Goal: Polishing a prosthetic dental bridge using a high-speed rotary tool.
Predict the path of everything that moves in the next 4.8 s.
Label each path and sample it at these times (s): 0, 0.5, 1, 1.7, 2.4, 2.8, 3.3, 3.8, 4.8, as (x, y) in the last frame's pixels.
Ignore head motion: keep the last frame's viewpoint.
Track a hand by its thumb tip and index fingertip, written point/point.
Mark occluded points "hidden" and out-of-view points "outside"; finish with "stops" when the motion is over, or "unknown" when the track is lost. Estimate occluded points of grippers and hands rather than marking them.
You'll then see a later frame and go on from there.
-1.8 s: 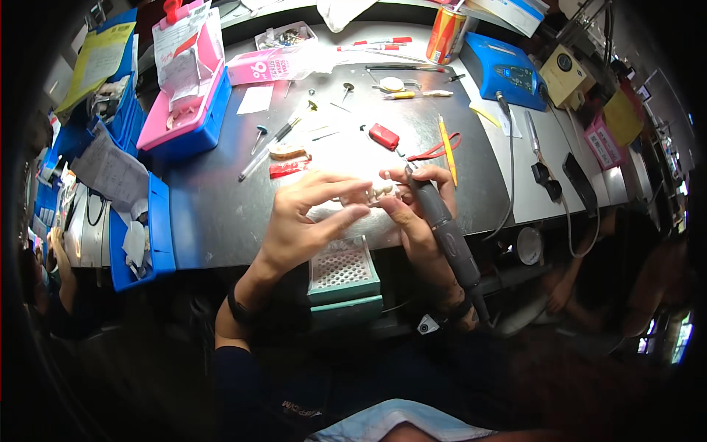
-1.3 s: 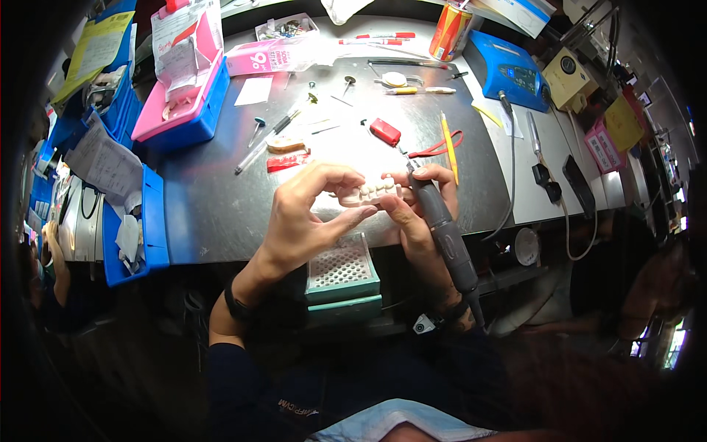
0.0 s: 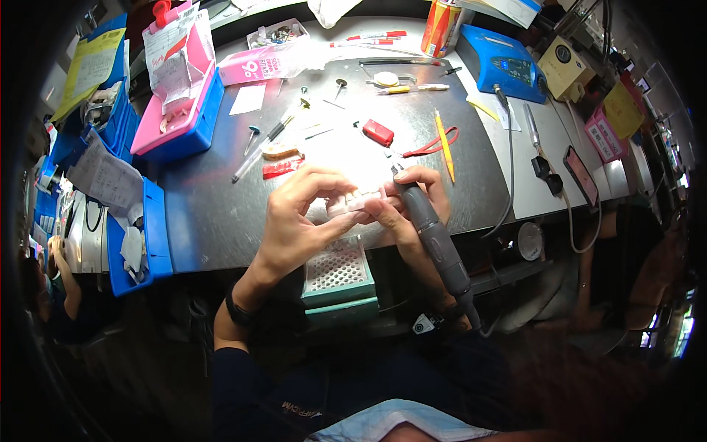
dark grey rotary handpiece: (434, 235) (435, 237) (437, 236) (442, 233) (430, 240) (426, 242) (424, 245) (423, 251) (446, 229)
dental model with white bridge: (357, 202) (355, 196) (357, 197) (353, 202) (356, 200) (357, 198) (355, 201) (354, 203) (385, 184)
left hand: (353, 215)/(351, 188) (353, 210)/(350, 181) (359, 214)/(352, 178) (352, 211)/(348, 184) (362, 219)/(361, 185) (356, 213)/(353, 175) (355, 216)/(347, 164) (350, 216)/(349, 171) (331, 224)/(351, 208)
right hand: (372, 206)/(400, 179) (372, 207)/(400, 177) (375, 208)/(403, 180) (388, 198)/(397, 177) (375, 205)/(406, 184) (374, 207)/(407, 187) (370, 214)/(405, 194) (367, 216)/(404, 199) (397, 183)/(420, 165)

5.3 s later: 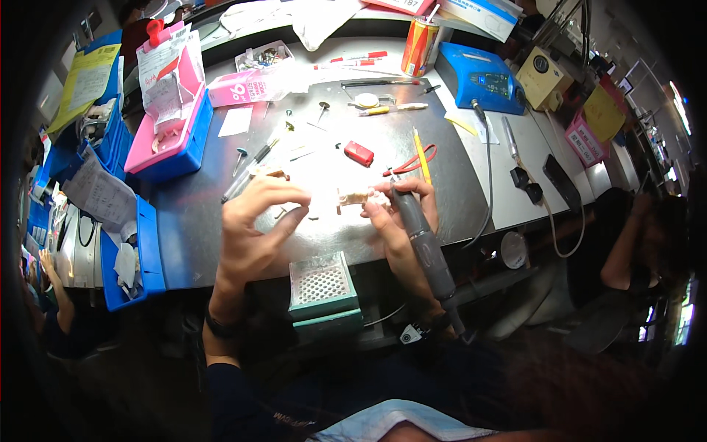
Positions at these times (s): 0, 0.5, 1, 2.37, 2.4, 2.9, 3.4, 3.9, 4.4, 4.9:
dark grey rotary handpiece: (422, 239) (411, 251) (389, 241) (390, 246) (390, 246) (398, 236) (404, 240) (406, 251) (428, 239) (435, 234)
dental model with white bridge: (359, 199) (350, 209) (320, 204) (323, 214) (323, 214) (328, 217) (329, 214) (334, 212) (355, 216) (357, 212)
left hand: (309, 219)/(314, 207) (319, 213)/(324, 202) (311, 215)/(306, 194) (312, 222)/(316, 198) (313, 221)/(316, 198) (319, 222)/(323, 206) (320, 228)/(326, 201) (324, 218)/(329, 195) (275, 329)/(264, 296) outside
right hand: (371, 207)/(397, 184) (359, 217)/(388, 192) (343, 209)/(359, 190) (335, 223)/(350, 191) (335, 223)/(350, 191) (352, 202)/(358, 187) (352, 211)/(357, 195) (342, 222)/(359, 188) (371, 217)/(396, 187) (380, 206)/(399, 178)

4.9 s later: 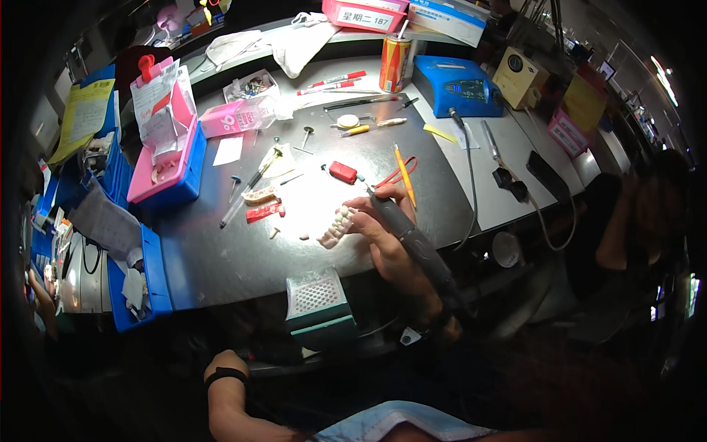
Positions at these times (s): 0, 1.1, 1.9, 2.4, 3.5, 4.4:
dark grey rotary handpiece: (413, 240) (400, 249) (393, 258) (386, 262) (389, 260) (392, 256)
dental model with white bridge: (338, 227) (329, 234) (318, 238) (321, 239) (321, 237) (330, 221)
left hand: outside (336, 245)/(326, 214) (321, 246)/(317, 226) (313, 231)/(313, 223) (326, 248)/(323, 228) (300, 269)/(298, 258)
right hand: (358, 219)/(374, 191) (344, 238)/(371, 203) (337, 247)/(362, 211) (332, 250)/(353, 216) (337, 244)/(357, 213) (345, 231)/(372, 207)

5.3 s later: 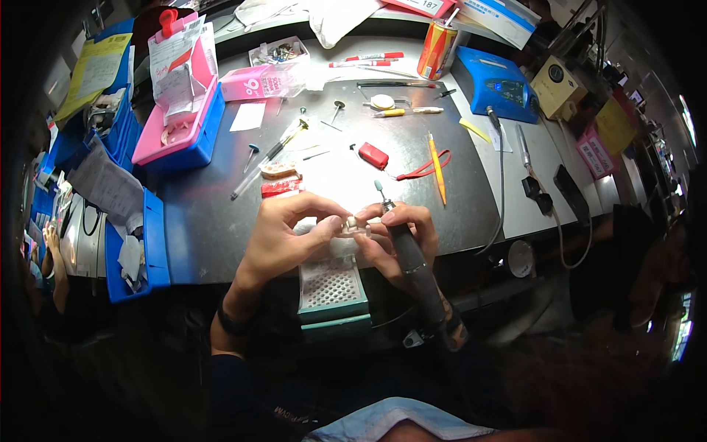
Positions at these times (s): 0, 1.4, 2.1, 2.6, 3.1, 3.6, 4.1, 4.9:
dark grey rotary handpiece: (412, 263) (392, 264) (390, 265) (388, 261) (386, 260) (395, 265) (396, 266) (420, 264)
dental model with white bridge: (348, 227) (334, 215) (327, 215) (327, 214) (324, 212) (332, 213) (342, 218) (348, 219)
left hand: (335, 223)/(342, 213) (318, 204)/(323, 192) (304, 207)/(310, 196) (312, 207)/(320, 195) (304, 202)/(307, 191) (308, 206)/(309, 198) (323, 214)/(318, 209) (358, 235)/(354, 203)
right hand: (358, 240)/(386, 215) (352, 229)/(369, 205) (344, 235)/(361, 209) (344, 230)/(361, 207) (347, 228)/(363, 206) (351, 231)/(371, 208) (351, 237)/(369, 213) (370, 229)/(400, 204)

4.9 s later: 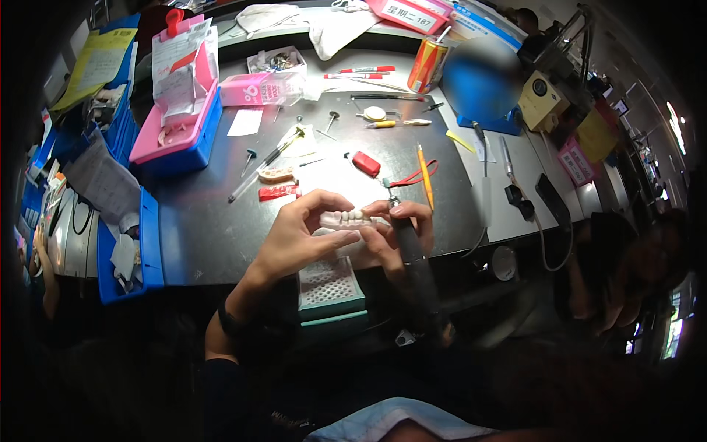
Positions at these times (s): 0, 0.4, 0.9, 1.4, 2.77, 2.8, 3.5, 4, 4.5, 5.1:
dark grey rotary handpiece: (415, 263) (420, 258) (419, 259) (419, 261) (470, 232) (465, 235) (450, 233) (425, 250) (416, 253) (436, 253)
dental model with white bridge: (347, 221) (349, 222) (351, 221) (349, 225) (353, 212) (354, 213) (355, 218) (362, 220) (361, 213) (363, 224)
left hand: (356, 237)/(352, 206) (358, 233)/(353, 208) (359, 237)/(355, 208) (358, 237)/(356, 211) (334, 220)/(333, 200) (335, 221)/(336, 199) (340, 226)/(350, 204) (339, 224)/(354, 208) (338, 220)/(340, 212) (360, 237)/(362, 207)
right hand: (367, 231)/(397, 208) (370, 231)/(403, 207) (368, 233)/(398, 209) (367, 233)/(397, 210) (434, 187)/(429, 186) (427, 191)/(423, 190) (403, 204)/(398, 203) (371, 219)/(382, 197) (363, 226)/(382, 203) (383, 234)/(402, 206)

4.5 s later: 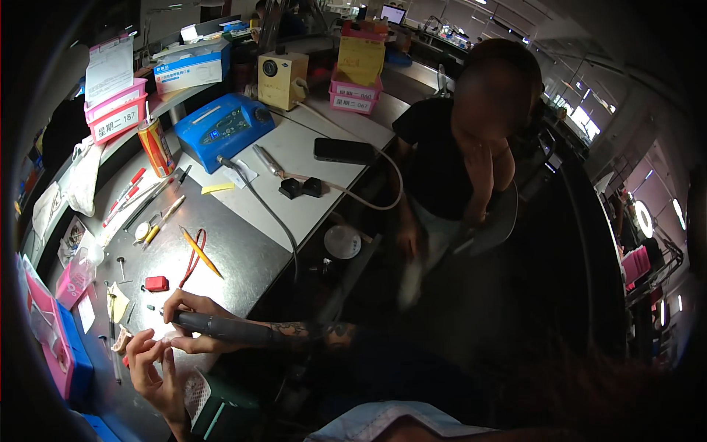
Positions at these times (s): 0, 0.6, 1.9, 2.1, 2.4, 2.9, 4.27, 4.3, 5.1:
dark grey rotary handpiece: (229, 328) (228, 324) (226, 325) (225, 325) (225, 323) (235, 319) (173, 317) (173, 312) (242, 298)
dental model with white bridge: (167, 338) (170, 348) (168, 344) (169, 344) (172, 346) (177, 342) (176, 358) stops
left hand: (166, 351)/(159, 346) (185, 352)/(161, 335) (182, 350)/(161, 333) (178, 351)/(164, 336) (180, 352)/(169, 335) (180, 353)/(170, 338) (135, 291)/(130, 285) (133, 293)/(130, 287) outside
right hand: (177, 345)/(169, 319) (189, 341)/(180, 311) (189, 339)/(181, 310) (185, 334)/(180, 308) (183, 332)/(180, 311) (193, 319)/(190, 300) (165, 298)/(163, 315) (163, 297)/(163, 311) (268, 282)/(262, 293)

